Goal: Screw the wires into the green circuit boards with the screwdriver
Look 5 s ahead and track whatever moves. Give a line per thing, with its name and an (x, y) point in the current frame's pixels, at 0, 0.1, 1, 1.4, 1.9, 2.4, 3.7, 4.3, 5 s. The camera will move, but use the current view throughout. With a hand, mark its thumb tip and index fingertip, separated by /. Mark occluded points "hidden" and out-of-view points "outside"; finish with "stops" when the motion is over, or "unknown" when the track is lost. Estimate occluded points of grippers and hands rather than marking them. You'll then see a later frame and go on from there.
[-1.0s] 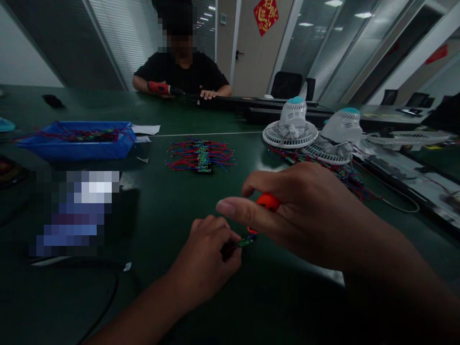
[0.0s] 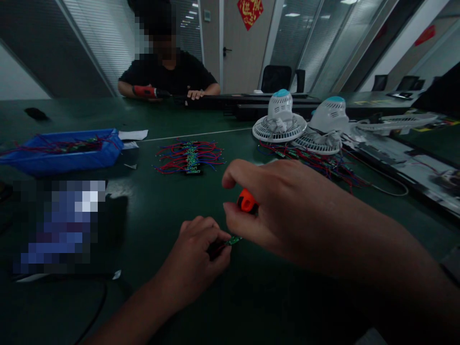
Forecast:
right hand: (229, 208)/(233, 199) (232, 212)/(234, 203) (235, 208)/(236, 198) (220, 203)/(243, 206) (235, 211)/(237, 198) (229, 197)/(240, 199) (233, 215)/(240, 205) (235, 209)/(234, 195) (233, 203)/(234, 198)

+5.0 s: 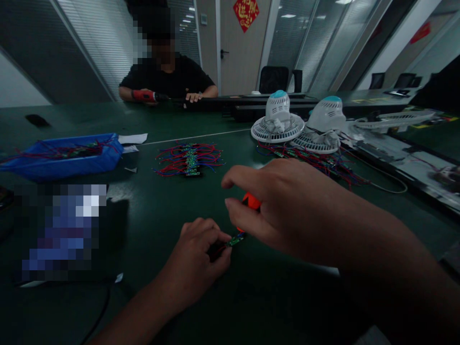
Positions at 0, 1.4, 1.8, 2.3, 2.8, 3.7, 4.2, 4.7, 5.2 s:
orange and black screwdriver: (249, 207) (249, 208) (250, 206) (245, 206) (271, 181) (263, 240) (269, 234) (265, 231) (257, 256)
green circuit board with red and blue wires: (233, 241) (233, 241) (233, 241) (234, 241) (233, 236) (223, 228) (232, 233) (229, 233) (191, 188)
left hand: (226, 248)/(234, 243) (225, 248)/(231, 245) (226, 248)/(231, 245) (229, 247)/(231, 244) (225, 239)/(230, 238) (224, 233)/(229, 231) (229, 238)/(233, 236) (227, 241)/(232, 237) (189, 191)/(189, 188)
right hand: (232, 204)/(233, 199) (230, 201)/(238, 201) (223, 205)/(236, 198) (220, 206)/(241, 206) (245, 165)/(253, 174) (224, 232)/(229, 233) (235, 241)/(235, 240) (231, 244)/(229, 233) (244, 288)/(227, 260)

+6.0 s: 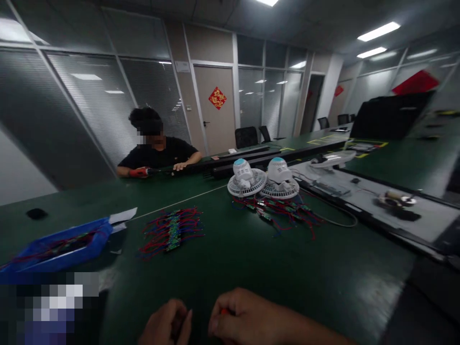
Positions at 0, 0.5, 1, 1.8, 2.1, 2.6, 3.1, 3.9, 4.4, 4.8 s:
orange and black screwdriver: (224, 313) (233, 295) (241, 280) (177, 278) (179, 275) (174, 281) (176, 277) (184, 275) (192, 270) (182, 274)
green circuit board with red and blue wires: (266, 218) (264, 217) (231, 294) (202, 305) stops
right hand: (219, 330)/(213, 337) (267, 222)/(268, 214) (238, 294)/(235, 284) (179, 252)/(171, 255) (180, 251)/(170, 255) (177, 254)/(165, 260) (152, 276)/(187, 279) (170, 272)/(184, 274) (179, 266)/(189, 264) (162, 274)/(184, 271)

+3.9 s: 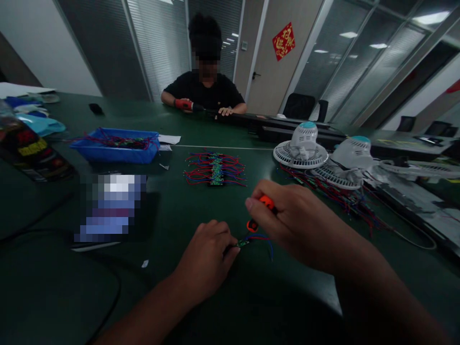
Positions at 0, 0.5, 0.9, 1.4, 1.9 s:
right hand: (248, 202)/(256, 212) (251, 201)/(254, 204) (243, 200)/(254, 208) (252, 204)/(250, 196) (241, 199)/(250, 207)

